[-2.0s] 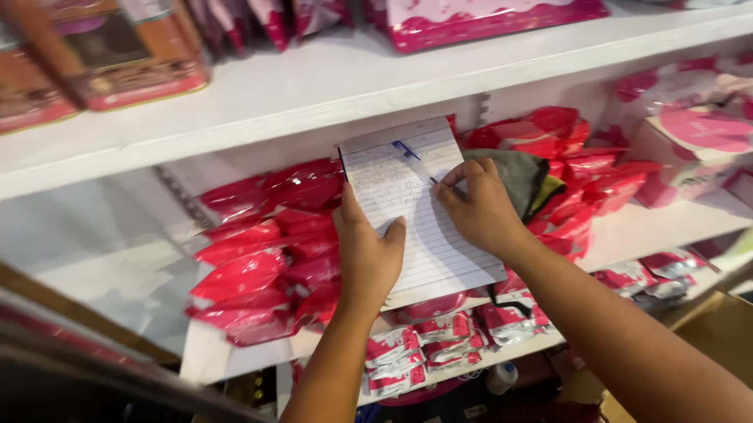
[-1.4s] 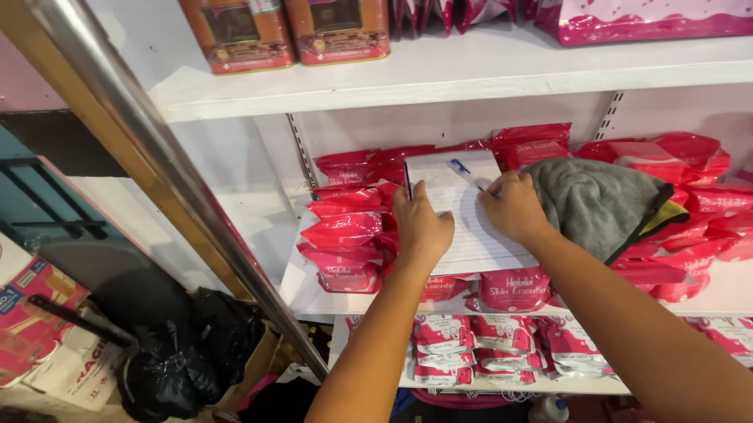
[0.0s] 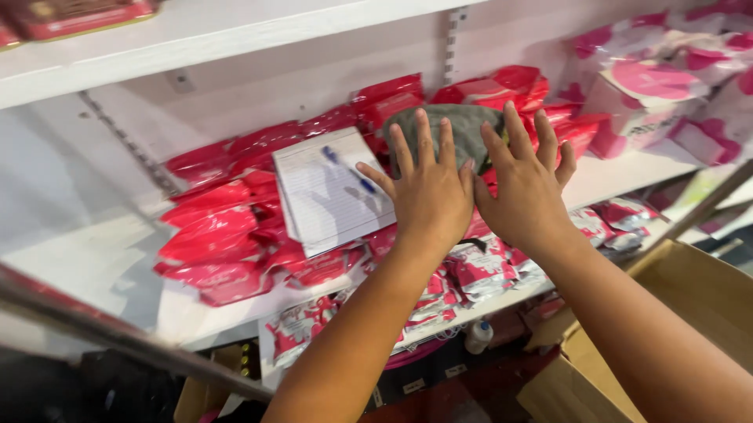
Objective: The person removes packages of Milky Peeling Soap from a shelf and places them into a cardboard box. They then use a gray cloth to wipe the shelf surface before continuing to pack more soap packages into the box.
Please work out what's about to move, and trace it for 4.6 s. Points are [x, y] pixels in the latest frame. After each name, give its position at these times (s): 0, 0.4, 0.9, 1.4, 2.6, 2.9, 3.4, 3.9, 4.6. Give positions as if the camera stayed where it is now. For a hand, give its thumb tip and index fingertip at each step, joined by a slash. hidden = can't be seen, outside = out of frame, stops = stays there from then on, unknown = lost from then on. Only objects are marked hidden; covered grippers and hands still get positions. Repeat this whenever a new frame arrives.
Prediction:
Milky Peeling Soap pouch: [730, 112] [730, 112] [730, 112] [730, 112] outside outside outside outside outside
left hand: [469, 165]/[442, 123] [551, 163]/[535, 113] [612, 186]/[626, 125] outside outside/[740, 88] outside/[749, 99] outside outside [739, 340]/[731, 350]
right hand: [474, 182]/[486, 129] [552, 187]/[581, 132] [621, 193]/[664, 142] outside [743, 148]/outside [733, 148]/outside outside outside outside

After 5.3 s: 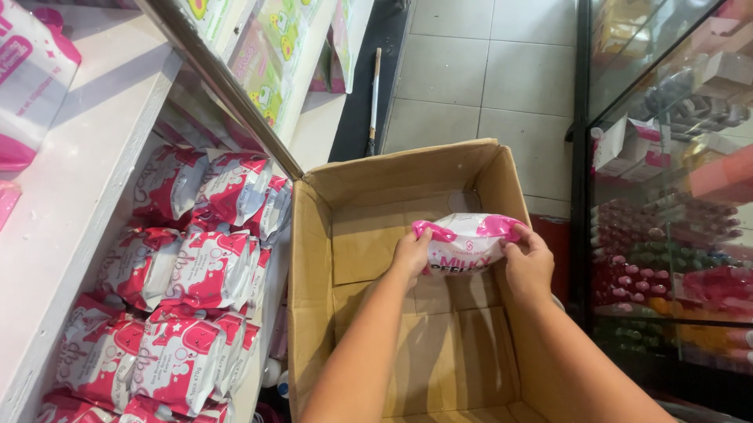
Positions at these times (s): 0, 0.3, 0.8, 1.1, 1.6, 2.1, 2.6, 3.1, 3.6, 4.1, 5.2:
Milky Peeling Soap pouch: [466, 243] [463, 243] [468, 244] [424, 313] stops
left hand: [429, 229]/[433, 235] [427, 230]/[429, 235] [432, 234]/[415, 218] [437, 238]/[419, 201] [367, 264]/[316, 221] [290, 294]/[198, 251] [218, 339]/[55, 307] outside outside unknown
right hand: [507, 243]/[514, 224] [505, 244]/[510, 225] [493, 258]/[514, 228] [475, 264]/[488, 225] [413, 295]/[413, 248] [332, 335]/[315, 280] [305, 377]/[248, 328] outside outside outside outside

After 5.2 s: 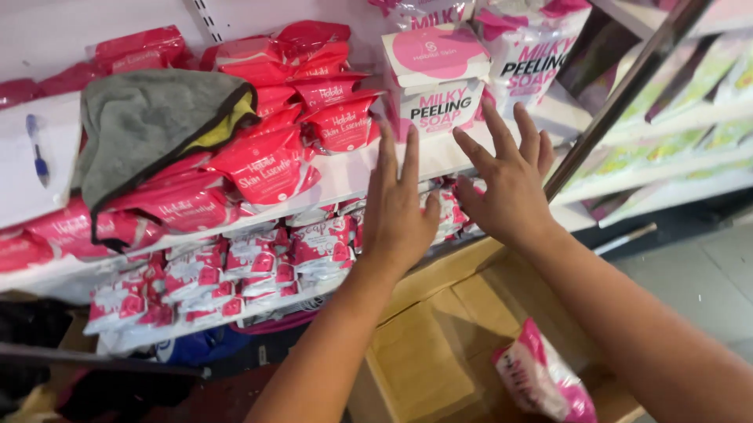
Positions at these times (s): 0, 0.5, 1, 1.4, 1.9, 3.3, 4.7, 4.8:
pink and white soap carton: [435, 80] [435, 80] [435, 80] [430, 78] [437, 86] [523, 175] [545, 269] [541, 268]
left hand: [435, 197]/[407, 124] [474, 144]/[449, 86] [443, 93]/[400, 73] [417, 84]/[402, 87] [423, 110]/[387, 81] [496, 204]/[455, 178] [520, 289]/[488, 274] [516, 287]/[487, 272]
right hand: [460, 186]/[457, 135] [500, 145]/[515, 75] [460, 109]/[467, 66] [459, 85]/[471, 80] [464, 97]/[479, 88] [539, 174]/[548, 158] [546, 270]/[551, 261] [542, 270]/[548, 262]

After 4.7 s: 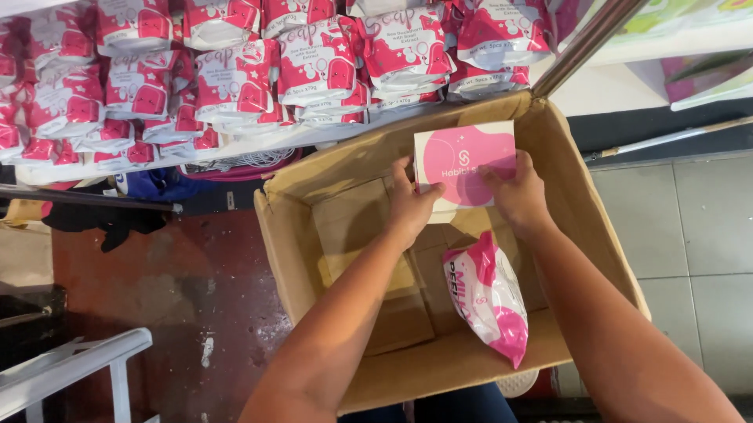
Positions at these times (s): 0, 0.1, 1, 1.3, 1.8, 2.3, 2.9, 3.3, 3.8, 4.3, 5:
pink and white soap carton: [466, 168] [466, 165] [444, 156] stops
left hand: [444, 185]/[414, 158] [442, 181]/[416, 155] [467, 119]/[448, 59] [486, 44]/outside outside outside unknown
right hand: [482, 168]/[500, 158] [481, 166]/[498, 157] [491, 135]/[517, 73] [512, 83]/outside outside outside outside outside unknown

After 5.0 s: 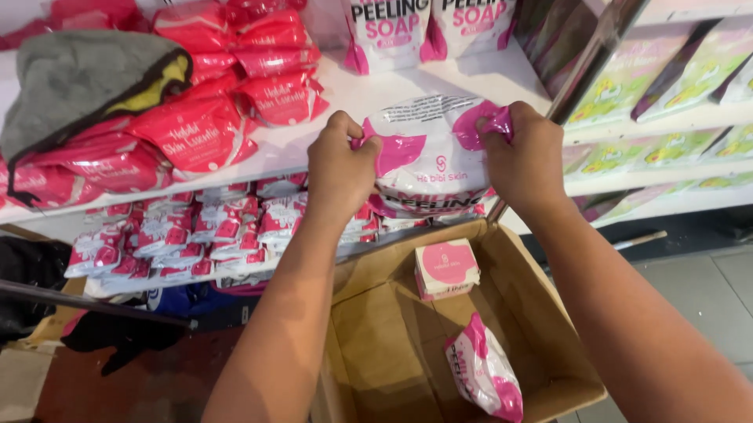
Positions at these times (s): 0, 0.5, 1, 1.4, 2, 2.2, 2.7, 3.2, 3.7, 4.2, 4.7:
Milky Peeling Soap pouch: [432, 155] [410, 251] [379, 285] [373, 284] [367, 279] [362, 284] stops
left hand: [378, 137]/[359, 142] [369, 236]/[356, 235] [356, 277]/[345, 278] [360, 287]/[351, 289] [383, 288]/[355, 271] [389, 268]/[363, 240] [418, 230]/[389, 190] [427, 188]/[395, 137] [413, 141]/[377, 87] [358, 94]/[301, 47] [362, 84]/[304, 48]
right hand: [483, 127]/[499, 128] [447, 220]/[452, 219] [418, 263]/[422, 262] [410, 272]/[412, 273] [410, 281]/[421, 251] [406, 279]/[413, 242] [434, 243]/[444, 197] [447, 197]/[458, 145] [430, 141]/[441, 82] [368, 111]/[400, 42] [362, 88]/[402, 32]

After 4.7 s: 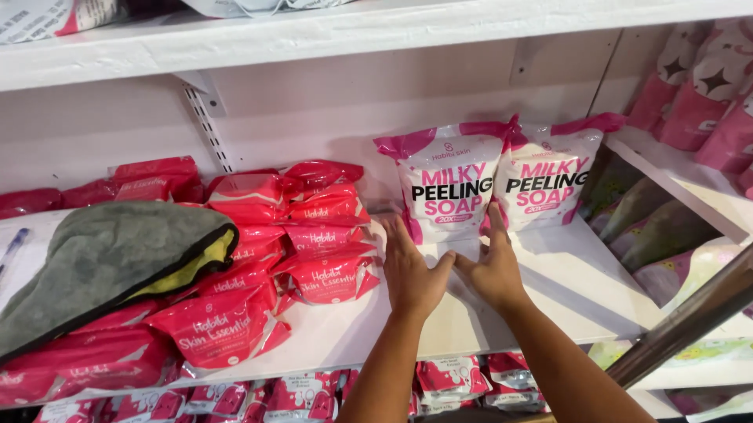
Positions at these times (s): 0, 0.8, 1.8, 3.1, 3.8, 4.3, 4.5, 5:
Milky Peeling Soap pouch: [447, 183] [442, 199] [489, 274] outside outside outside outside outside
left hand: [453, 254]/[392, 215] [441, 247]/[402, 224] [430, 247]/[417, 267] outside outside outside/[491, 422] outside outside
right hand: [451, 257]/[496, 205] [479, 240]/[494, 202] [552, 239]/[532, 240] outside outside outside outside outside

